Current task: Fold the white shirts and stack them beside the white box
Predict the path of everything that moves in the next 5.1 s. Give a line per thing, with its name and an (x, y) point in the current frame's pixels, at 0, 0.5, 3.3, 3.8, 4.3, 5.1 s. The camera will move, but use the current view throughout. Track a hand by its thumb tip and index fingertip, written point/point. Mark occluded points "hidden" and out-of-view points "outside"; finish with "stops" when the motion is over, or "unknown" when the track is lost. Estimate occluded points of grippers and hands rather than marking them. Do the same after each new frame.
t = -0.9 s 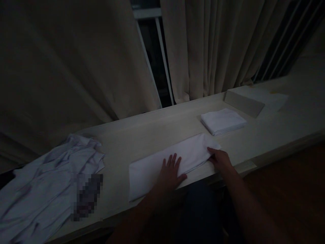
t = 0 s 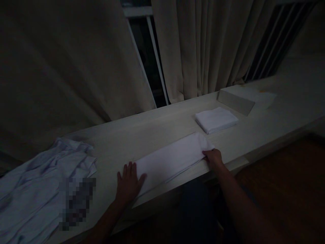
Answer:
white shirt: (168, 162) (166, 163) (149, 172) (148, 173) (151, 173) (152, 173)
right hand: (203, 152)/(206, 150) (201, 149)/(203, 146) (137, 191)/(132, 186) (156, 185)/(152, 174) (182, 176)/(178, 169) (182, 180)/(175, 176)

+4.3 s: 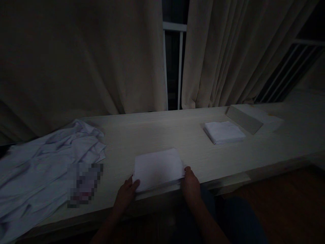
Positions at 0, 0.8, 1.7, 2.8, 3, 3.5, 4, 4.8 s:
white shirt: (159, 169) (161, 169) (164, 169) (166, 168) (166, 169) (167, 168) (168, 168) (171, 164)
right hand: (189, 178)/(185, 171) (188, 182)/(181, 176) (188, 155)/(187, 154) (175, 147)/(180, 154) (176, 153)/(179, 149) (184, 167)/(183, 156) (185, 166)/(186, 154) (183, 159)/(187, 149)

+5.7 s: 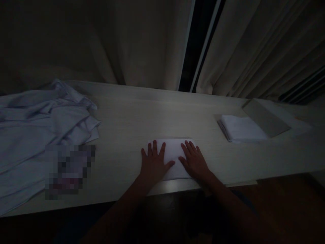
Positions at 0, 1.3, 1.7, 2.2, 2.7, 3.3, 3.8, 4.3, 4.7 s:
white shirt: (172, 160) (172, 158) (174, 157) (173, 157) (172, 155) (173, 169) (172, 123) (168, 139) (167, 140)
left hand: (173, 161)/(164, 144) (169, 149)/(157, 138) (175, 156)/(171, 142) (174, 155)/(172, 142) (164, 144)/(156, 136) (156, 153)/(155, 150) (147, 137)/(147, 133) (157, 154)/(149, 151) (151, 140)/(145, 149)
right hand: (181, 159)/(182, 145) (178, 147)/(179, 137) (190, 140)/(191, 132) (178, 155)/(179, 144) (186, 145)/(190, 137) (190, 147)/(194, 147) (199, 136)/(198, 132) (192, 151)/(190, 139) (188, 146)/(190, 139)

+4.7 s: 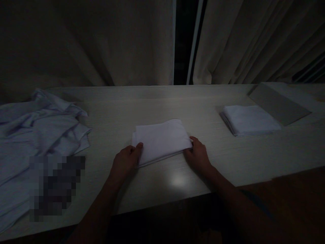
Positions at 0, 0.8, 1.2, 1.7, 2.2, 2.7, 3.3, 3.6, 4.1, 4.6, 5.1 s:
white shirt: (161, 142) (160, 142) (161, 143) (163, 144) (162, 148) (164, 149) (165, 150) (167, 155) (167, 160) (169, 160) (164, 152)
left hand: (142, 145)/(138, 155) (140, 149)/(139, 155) (141, 149)/(139, 156) (143, 148)/(137, 147) (166, 161)/(163, 143) (169, 164)/(164, 142) (167, 158)/(161, 141) (166, 159)/(155, 144) (170, 165)/(161, 144) (168, 160)/(157, 144) (163, 152)/(152, 139)
right hand: (186, 147)/(188, 138) (188, 146)/(190, 137) (189, 147)/(190, 139) (192, 151)/(190, 141) (188, 163)/(180, 146) (186, 153)/(184, 140) (172, 150)/(179, 135) (175, 148)/(183, 142) (171, 151)/(176, 138) (187, 143)/(185, 135) (191, 165)/(191, 145)

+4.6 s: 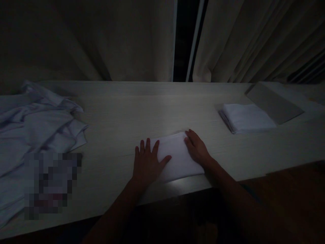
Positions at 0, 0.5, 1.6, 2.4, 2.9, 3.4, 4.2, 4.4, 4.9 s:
white shirt: (170, 157) (165, 149) stops
left hand: (169, 157)/(157, 141) (164, 149)/(152, 136) (165, 150)/(155, 136) (178, 167)/(178, 148) (172, 154)/(175, 145) (180, 169)/(180, 149) (174, 169)/(173, 149) (166, 161)/(163, 145) unknown
right hand: (187, 140)/(186, 133) (191, 161)/(191, 142) (193, 160)/(192, 149) (194, 156)/(197, 157) (195, 160)/(197, 160) (188, 163)/(191, 148) (195, 160)/(191, 150) (195, 161)/(192, 150) (196, 160)/(194, 152)

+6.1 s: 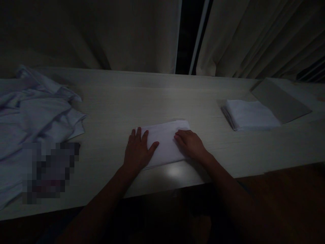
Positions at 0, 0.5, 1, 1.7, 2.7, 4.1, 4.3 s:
white shirt: (164, 144) (165, 149) (170, 148) (171, 149) (170, 149) (169, 146) (170, 149)
left hand: (157, 144)/(148, 131) (162, 149)/(151, 135) (139, 139)/(135, 146) (144, 162)/(133, 170) (141, 176)/(140, 175) (160, 154)/(155, 143) (165, 149)/(155, 136)
right hand: (176, 138)/(176, 136) (176, 136)/(181, 125) (209, 124)/(207, 122) (204, 172)/(200, 142) (203, 163)/(201, 149) (179, 142)/(185, 128) (180, 144)/(185, 130)

